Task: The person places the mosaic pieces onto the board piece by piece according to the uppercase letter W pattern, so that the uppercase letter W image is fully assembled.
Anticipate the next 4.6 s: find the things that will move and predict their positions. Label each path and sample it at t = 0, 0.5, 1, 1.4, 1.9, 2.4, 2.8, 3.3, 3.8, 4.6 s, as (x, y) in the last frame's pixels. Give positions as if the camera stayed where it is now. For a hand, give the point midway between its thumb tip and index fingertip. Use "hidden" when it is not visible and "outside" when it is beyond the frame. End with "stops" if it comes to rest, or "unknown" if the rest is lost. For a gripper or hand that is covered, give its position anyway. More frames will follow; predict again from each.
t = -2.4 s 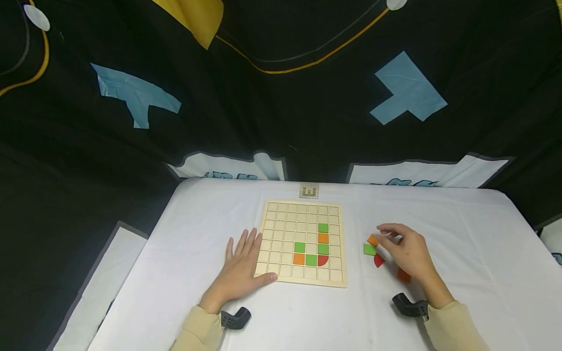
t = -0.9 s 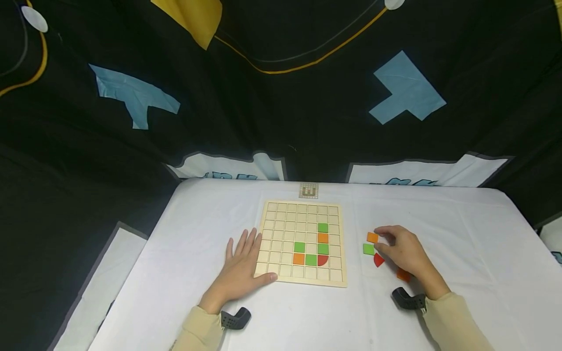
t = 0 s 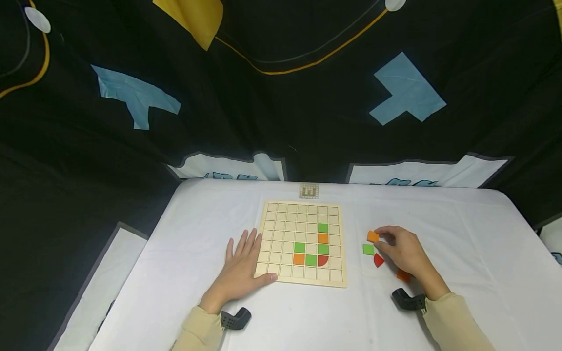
orange square tile: (373, 236) (365, 233) (352, 232) (337, 231) (320, 233) (309, 235) (304, 236) stops
right hand: (368, 237) (362, 234) (347, 233) (332, 232) (316, 234) (304, 235) (300, 236) stops

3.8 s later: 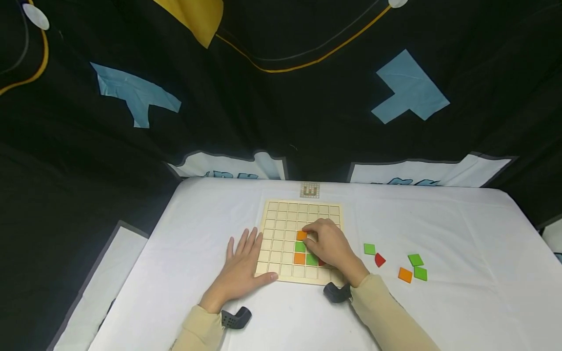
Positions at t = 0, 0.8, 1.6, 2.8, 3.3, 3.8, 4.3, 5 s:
right hand: (298, 234) (297, 234) (305, 231) (364, 239) (367, 243) (367, 246) (365, 248) (365, 250)

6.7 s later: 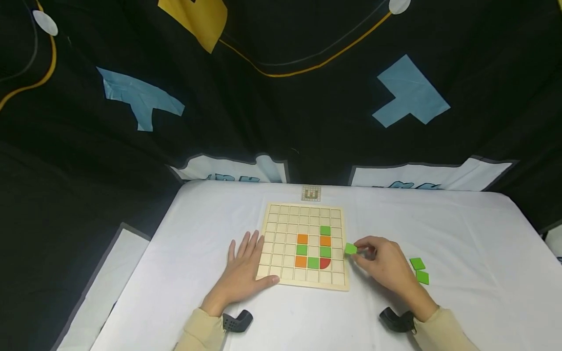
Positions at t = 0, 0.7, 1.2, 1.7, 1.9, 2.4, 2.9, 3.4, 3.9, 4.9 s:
green square tile: (350, 250) (326, 253) (308, 254) (298, 256) (294, 257) (290, 257) stops
right hand: (346, 250) (322, 254) (304, 257) (294, 258) (291, 258) (288, 258) (286, 260) (286, 259) (285, 255) (328, 240)

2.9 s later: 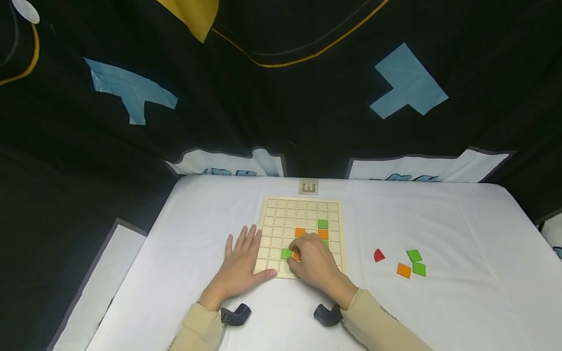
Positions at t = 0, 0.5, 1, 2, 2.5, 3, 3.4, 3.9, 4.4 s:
right hand: (283, 254) (283, 254) (282, 250) (326, 234) (355, 241) (366, 250) (370, 254) stops

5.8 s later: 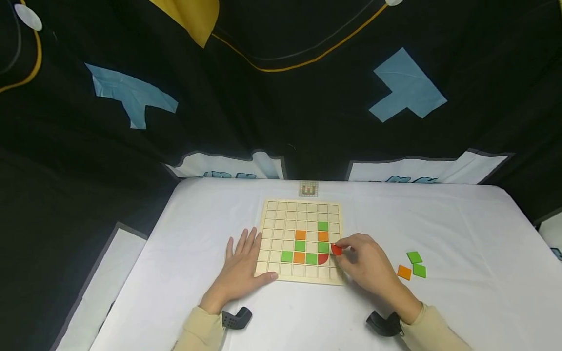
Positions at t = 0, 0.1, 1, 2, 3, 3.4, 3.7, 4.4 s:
red quarter-circle tile: (336, 250) (334, 251) (302, 256) (279, 257) stops
right hand: (330, 251) (327, 251) (296, 257) (273, 256) (270, 254) (271, 253) (272, 253) (281, 249)

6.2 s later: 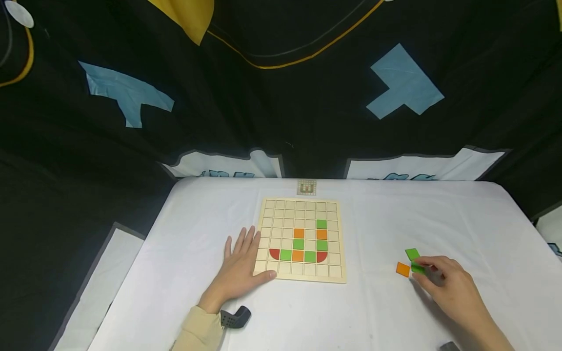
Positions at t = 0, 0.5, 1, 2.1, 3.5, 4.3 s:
green square tile: (418, 268) (418, 268) (418, 269) (409, 264) (325, 251) (298, 244)
right hand: (404, 267) (412, 267) (413, 269) (403, 265) (321, 252) (295, 245)

